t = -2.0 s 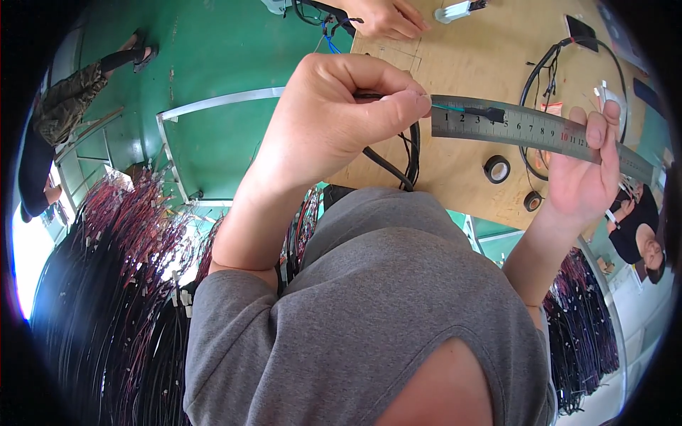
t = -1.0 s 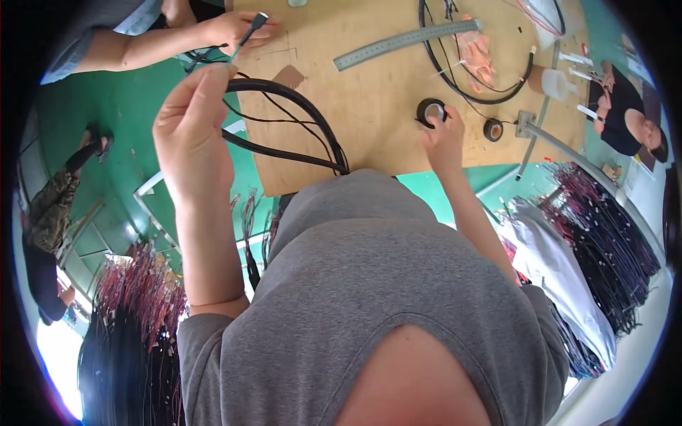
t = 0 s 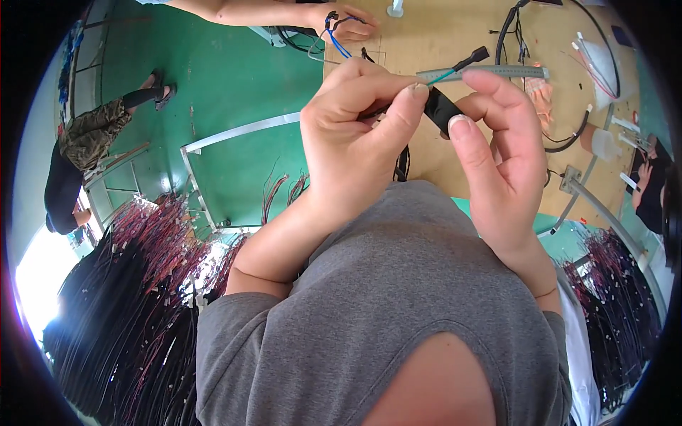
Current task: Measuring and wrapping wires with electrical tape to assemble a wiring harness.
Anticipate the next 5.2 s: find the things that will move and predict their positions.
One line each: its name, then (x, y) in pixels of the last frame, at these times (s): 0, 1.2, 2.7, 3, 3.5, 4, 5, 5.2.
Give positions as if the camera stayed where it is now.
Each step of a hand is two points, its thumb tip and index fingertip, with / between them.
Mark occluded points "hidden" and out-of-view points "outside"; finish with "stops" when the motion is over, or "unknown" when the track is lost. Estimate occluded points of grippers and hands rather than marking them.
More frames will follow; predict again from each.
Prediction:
black wiring harness with colored leads: (405, 158) (395, 108) (394, 83) (394, 83) (390, 72) (395, 92) (363, 101) (358, 99)
steel ruler: (487, 71) (487, 71) (487, 71) (487, 71) (473, 67) (407, 96) (328, 60) (315, 68)
black electrical tape roll: (444, 112) (466, 95) (471, 58) (464, 51) (451, 50) (354, 69) (345, 44) (336, 51)
left hand: (418, 95)/(419, 89) (421, 103)/(424, 91) (403, 134)/(409, 128) (378, 128)/(391, 121) (294, 98)/(295, 91) (351, 123)/(360, 123) (357, 131)/(361, 131) (353, 127)/(356, 128)
right hand: (460, 125)/(466, 86) (444, 121)/(468, 99) (479, 75)/(482, 66) (464, 77)/(460, 61) (474, 83)/(466, 68) (462, 122)/(455, 106) (454, 66)/(420, 60) (445, 72)/(414, 64)

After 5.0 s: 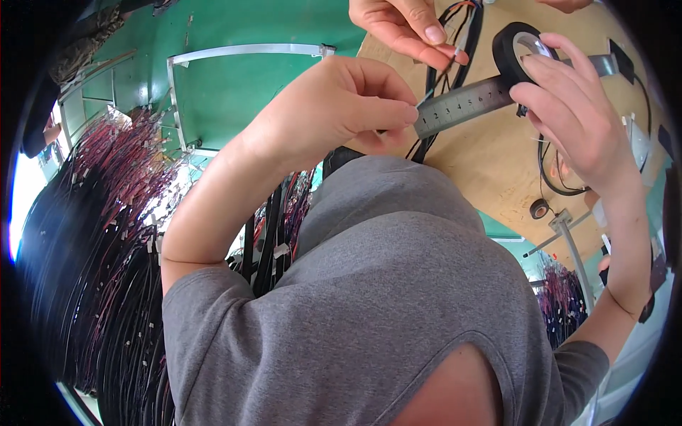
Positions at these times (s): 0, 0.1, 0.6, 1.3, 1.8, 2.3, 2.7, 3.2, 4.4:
black wiring harness with colored leads: (432, 85) (427, 80) (421, 134) (413, 122) (410, 108) (413, 102) (411, 102) (411, 99) (444, 89)
steel ruler: (522, 82) (506, 84) (458, 91) (412, 51) (417, 45) (424, 33) (422, 36) (428, 38) (499, 50)
black electrical tape roll: (525, 58) (512, 57) (411, 56) (387, 37) (412, 33) (413, 29) (404, 30) (404, 30) (490, 70)
left hand: (411, 118)/(411, 117) (409, 113)/(408, 112) (390, 114)/(389, 114) (369, 95)/(371, 96) (376, 72)/(374, 76) (375, 68)/(375, 70) (375, 70)/(377, 69) (373, 73)/(378, 66) (416, 66)/(415, 62)
right hand: (544, 105)/(526, 87) (530, 102)/(515, 83) (446, 96)/(421, 76) (414, 61)/(409, 43) (419, 55)/(418, 32) (407, 52)/(420, 32) (401, 49)/(414, 33) (403, 47)/(410, 30) (488, 79)/(480, 66)

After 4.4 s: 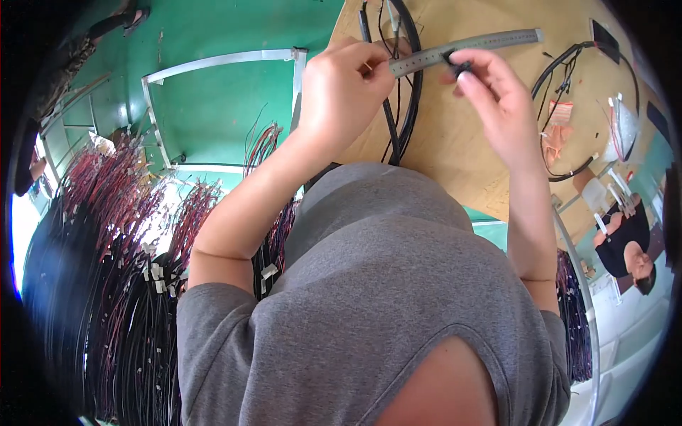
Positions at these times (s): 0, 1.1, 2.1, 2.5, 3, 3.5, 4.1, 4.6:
black wiring harness with colored leads: (413, 91) (397, 114) (399, 117) (380, 101) (383, 101) (392, 101) (420, 65) (433, 70)
steel ruler: (469, 46) (456, 53) stops
black electrical tape roll: (460, 67) (425, 95) (396, 76) (340, 47) (337, 48) (378, 36) (448, 116) (462, 148)
left hand: (382, 70)/(381, 65) (393, 87)/(396, 90) (388, 81)/(388, 88) (354, 77)/(355, 67) (359, 78)/(362, 69) (371, 90)/(358, 70) (428, 114)/(422, 117) (440, 132)/(427, 148)
right hand: (459, 78)/(450, 64) (406, 83)/(412, 76) (408, 47)/(396, 52) (397, 50)/(385, 50) (367, 30)/(378, 12) (398, 16)/outside (436, 124)/(427, 120) (447, 145)/(458, 153)

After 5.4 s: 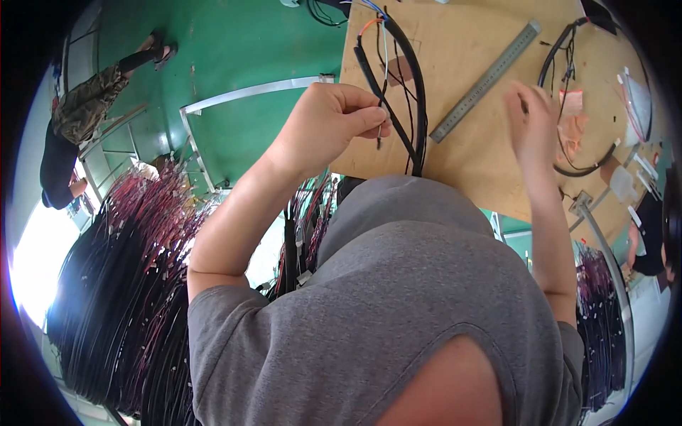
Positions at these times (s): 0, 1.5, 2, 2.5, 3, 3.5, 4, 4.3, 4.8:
black wiring harness with colored leads: (418, 96) (451, 72) (464, 110) (457, 157) (419, 163) (394, 189) (403, 170) (410, 144) (415, 122)
black electrical tape roll: (524, 104) hidden hidden hidden hidden hidden hidden hidden (534, 135)
left hand: (382, 112)/(385, 120) (423, 4)/(461, 21) (468, 74)/(469, 68) (483, 101)/(485, 82) (468, 94)/(475, 96) (337, 211)/(460, 126) (316, 173)/(360, 131) (304, 203)/(396, 115) (370, 181)/(452, 54)
right hand: (502, 95)/(504, 85) (545, 52)/(515, 41) (530, 57)/(503, 35) (527, 89)/(507, 77) (569, 71)/(509, 61) (525, 40)/(482, 42) (510, 1)/(486, 16) outside outside

